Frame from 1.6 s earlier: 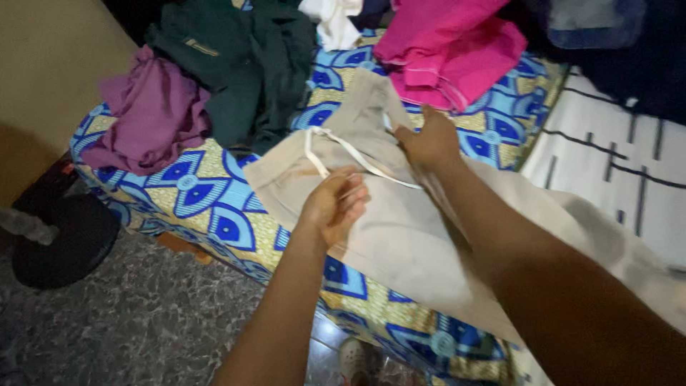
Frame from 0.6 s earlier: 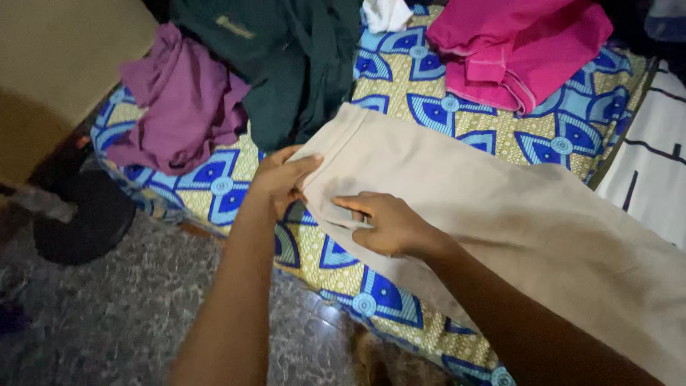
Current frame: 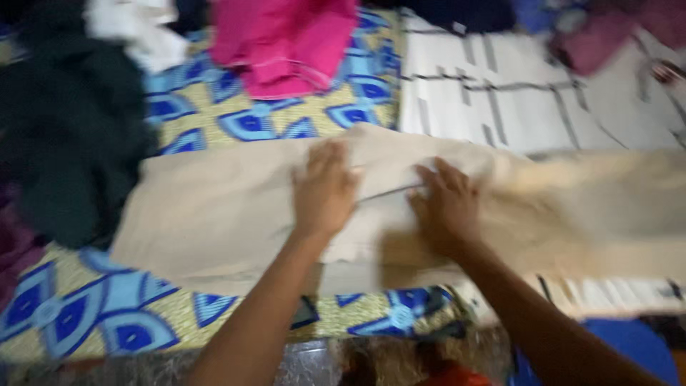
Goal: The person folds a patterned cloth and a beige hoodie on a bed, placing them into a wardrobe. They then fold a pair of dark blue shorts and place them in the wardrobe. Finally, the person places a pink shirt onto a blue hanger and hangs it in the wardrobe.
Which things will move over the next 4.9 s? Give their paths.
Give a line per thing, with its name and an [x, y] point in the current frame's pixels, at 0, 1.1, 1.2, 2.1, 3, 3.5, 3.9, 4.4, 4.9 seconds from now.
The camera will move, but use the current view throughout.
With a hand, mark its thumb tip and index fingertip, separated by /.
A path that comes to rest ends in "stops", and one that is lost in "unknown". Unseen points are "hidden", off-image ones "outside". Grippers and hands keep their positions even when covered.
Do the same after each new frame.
beige sweatpants: [386, 209] [475, 222] [457, 221] [426, 206] [483, 193] [479, 193] [449, 199] [390, 205] [383, 219]
left hand: [354, 176]/[338, 145] [430, 190]/[406, 171] [384, 173]/[369, 147] [336, 126]/[318, 108] [455, 166]/[432, 139] [478, 207]/[447, 175] [453, 228]/[431, 195] [373, 245]/[382, 238] [294, 264]/[305, 254]
right hand: [415, 196]/[418, 174] [620, 161]/[624, 152] [625, 167]/[626, 155] [655, 171]/[658, 163] [673, 189]/outside [649, 215]/[682, 196] outside [467, 219]/[464, 204] [395, 263]/[395, 257]

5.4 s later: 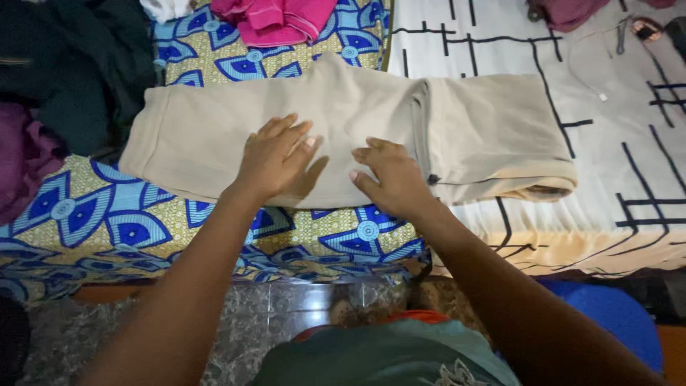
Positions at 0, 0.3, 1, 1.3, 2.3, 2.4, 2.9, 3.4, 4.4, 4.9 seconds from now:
beige sweatpants: [348, 134] [346, 137] [344, 143] [326, 134] [313, 139] [285, 132] [288, 100] [311, 144] [195, 119] [271, 48]
left hand: [312, 147]/[307, 124] [230, 148]/[200, 123] [469, 153]/[456, 127] [447, 155]/[448, 137] [324, 106]/[294, 66] [372, 75]/[366, 53] [413, 48]/[400, 53] [327, 93]/[306, 66] [109, 121]/[148, 130] [215, 68]/[247, 76]
right hand: [359, 179]/[362, 160] [379, 174]/[383, 155] [558, 135]/[559, 146] [515, 76]/[508, 74] [376, 136]/[398, 135] [373, 137]/[388, 142] [390, 150]/[394, 158] [381, 145]/[393, 138] [214, 139]/[228, 143] [374, 38]/[332, 33]

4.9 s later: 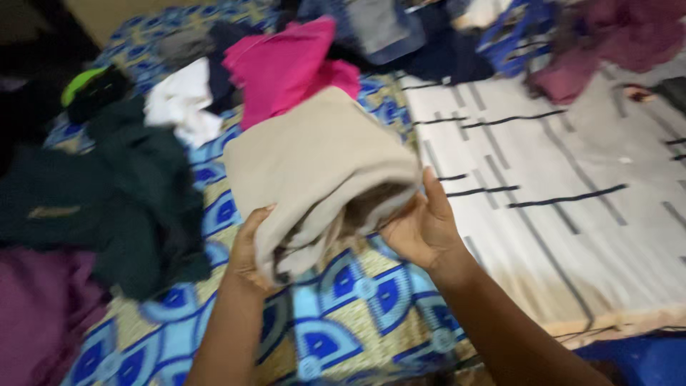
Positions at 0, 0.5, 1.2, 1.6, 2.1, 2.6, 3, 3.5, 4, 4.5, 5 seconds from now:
beige sweatpants: [316, 177] [638, 112] [679, 151] stops
dark blue shorts: [445, 54] [445, 54] [445, 54] [445, 54] [447, 96] [449, 169] [401, 231] [405, 245] [405, 259] [406, 253] [414, 211]
left hand: [269, 207]/[296, 205] [645, 134]/[615, 130] [456, 116]/[451, 118] [413, 109]/[410, 113] [399, 109]/[407, 125] [401, 152]/[406, 146] [313, 264]/[303, 258] [348, 310]/[318, 249] [317, 339]/[308, 307] [302, 318]/[299, 278] [323, 175]/[313, 161]
right hand: [431, 171]/[382, 165] outside [515, 119]/[512, 104] [464, 75]/[446, 87] [472, 125]/[463, 128] [514, 202]/[509, 205] [475, 234]/[481, 226] [457, 258]/[465, 217] [499, 306]/[495, 290] [490, 282]/[490, 254] [507, 198]/[506, 190]

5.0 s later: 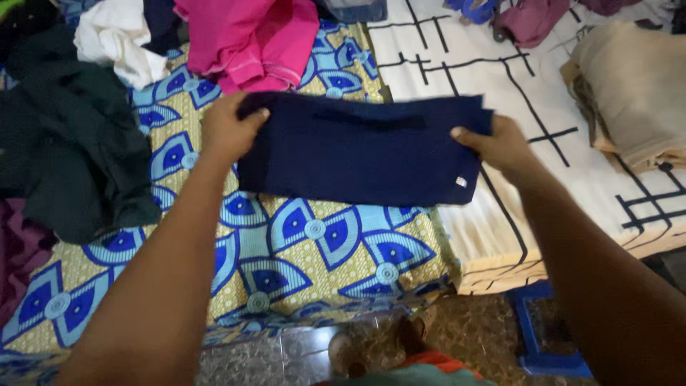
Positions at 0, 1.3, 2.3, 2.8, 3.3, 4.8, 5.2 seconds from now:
dark blue shorts: [362, 148] [358, 166] outside hidden hidden hidden outside
left hand: [268, 111]/[258, 97] [334, 193]/[356, 210] outside unknown
right hand: [454, 135]/[456, 128] [431, 181]/[438, 191] outside unknown

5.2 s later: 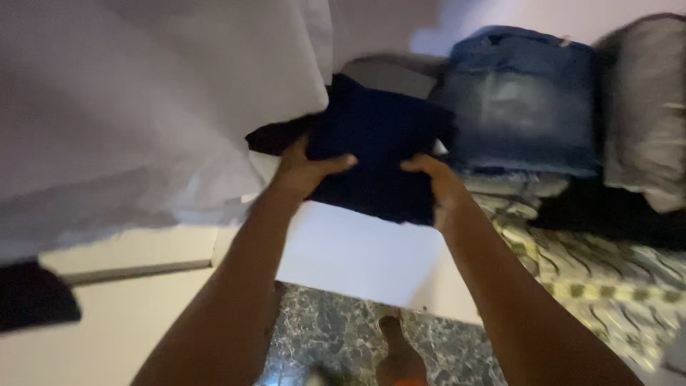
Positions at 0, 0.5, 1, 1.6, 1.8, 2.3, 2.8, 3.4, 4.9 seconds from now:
dark blue shorts: [377, 150] [288, 131] [297, 127] [297, 127] hidden hidden hidden hidden hidden
left hand: [355, 161]/[323, 129] [275, 125]/[258, 111] [256, 205]/[251, 190] outside unknown
right hand: [404, 165]/[399, 159] [323, 106]/[324, 109] [314, 174]/[309, 170] outside outside outside unknown

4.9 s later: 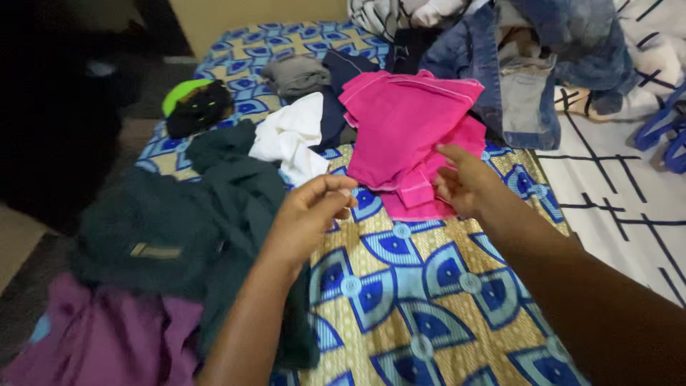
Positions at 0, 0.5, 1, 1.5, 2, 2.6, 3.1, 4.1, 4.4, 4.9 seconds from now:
pink shirt with white stitching: [402, 129] [326, 140] [317, 165] [330, 210] [384, 223] [455, 292] [486, 316] [529, 348] [518, 339] [523, 327]
left hand: [346, 195]/[356, 187] [318, 174]/[299, 155] [292, 184]/[322, 172] [322, 225]/[318, 215] [374, 281]/[389, 257] [411, 282]/[454, 262] [428, 301]/[482, 277] [582, 385]/[513, 294] [542, 359]/[497, 296] [445, 326]/[433, 301]
right hand: [441, 148]/[440, 157] [318, 180]/[326, 156] [403, 169]/[401, 162] [410, 215]/[411, 222] [438, 187]/[409, 189] [568, 371]/[531, 289] outside/[532, 377] [615, 329]/[590, 316] [659, 325]/[664, 307] [633, 330]/[606, 317]

